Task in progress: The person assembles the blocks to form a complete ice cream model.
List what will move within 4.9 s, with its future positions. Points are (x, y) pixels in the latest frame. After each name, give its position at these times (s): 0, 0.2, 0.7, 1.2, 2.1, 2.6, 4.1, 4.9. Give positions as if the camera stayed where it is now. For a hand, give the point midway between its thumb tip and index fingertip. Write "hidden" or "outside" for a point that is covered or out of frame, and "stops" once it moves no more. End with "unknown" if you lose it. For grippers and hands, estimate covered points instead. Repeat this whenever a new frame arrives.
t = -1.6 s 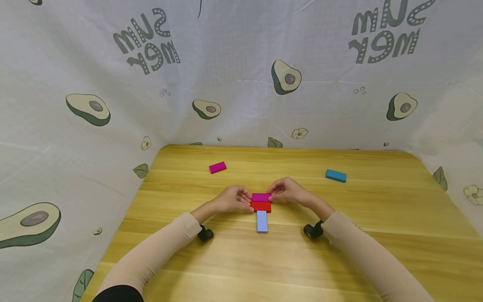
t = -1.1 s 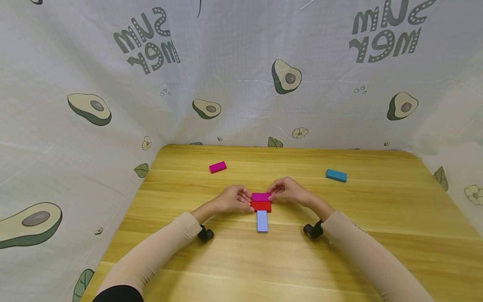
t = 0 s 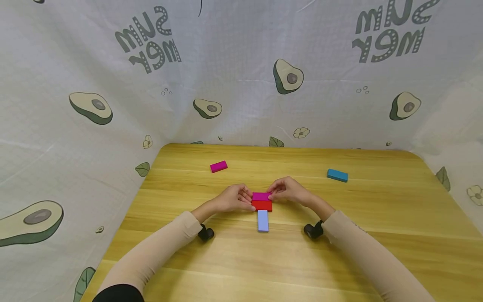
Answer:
right hand: (278, 197) (278, 196) (284, 191) (305, 179) (340, 166) (348, 168) (356, 177) (350, 177)

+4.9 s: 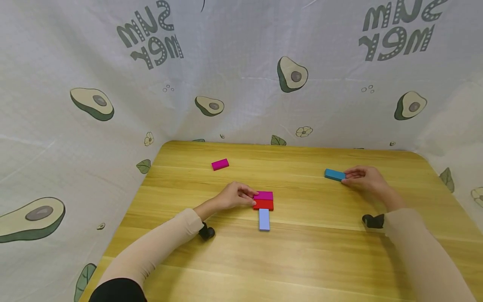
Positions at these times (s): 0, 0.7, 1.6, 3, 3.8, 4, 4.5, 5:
teal blue rectangular block: (335, 174) (330, 175) (321, 177) (305, 179) (301, 181) (299, 181) (293, 182) (285, 184)
right hand: (354, 177) (349, 178) (339, 179) (323, 180) (320, 182) (318, 183) (311, 185) (304, 186)

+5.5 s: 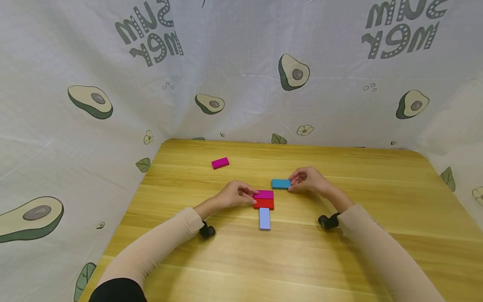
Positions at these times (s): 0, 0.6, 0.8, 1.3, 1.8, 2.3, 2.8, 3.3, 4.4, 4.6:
teal blue rectangular block: (281, 184) (276, 185) (275, 186) (273, 186) (270, 186) (268, 185) (265, 186) stops
right hand: (299, 186) (294, 187) (293, 188) (291, 188) (288, 187) (286, 187) (283, 187) stops

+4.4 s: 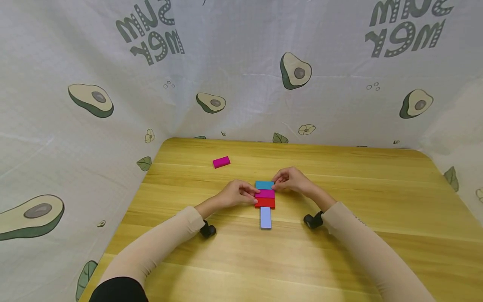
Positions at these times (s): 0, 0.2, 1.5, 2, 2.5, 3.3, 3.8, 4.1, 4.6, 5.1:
left hand: (267, 199) (266, 199) (265, 194) (264, 196) (264, 196) (259, 190) (244, 168) (234, 161) (224, 161) (223, 162)

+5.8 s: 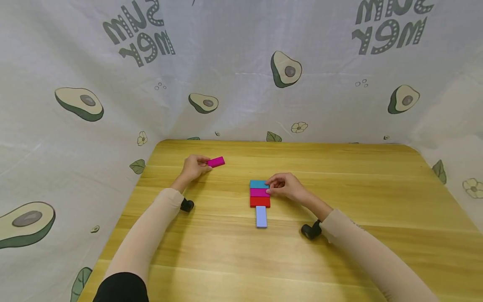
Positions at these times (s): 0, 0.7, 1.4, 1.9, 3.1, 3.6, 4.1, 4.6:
magenta rectangular block: (216, 162) (219, 164) (229, 167) (236, 169) (243, 171) (248, 173) (253, 175) (256, 176)
left hand: (218, 164) (222, 164) (233, 168) (239, 169) (246, 172) (251, 175) (255, 176) (258, 178)

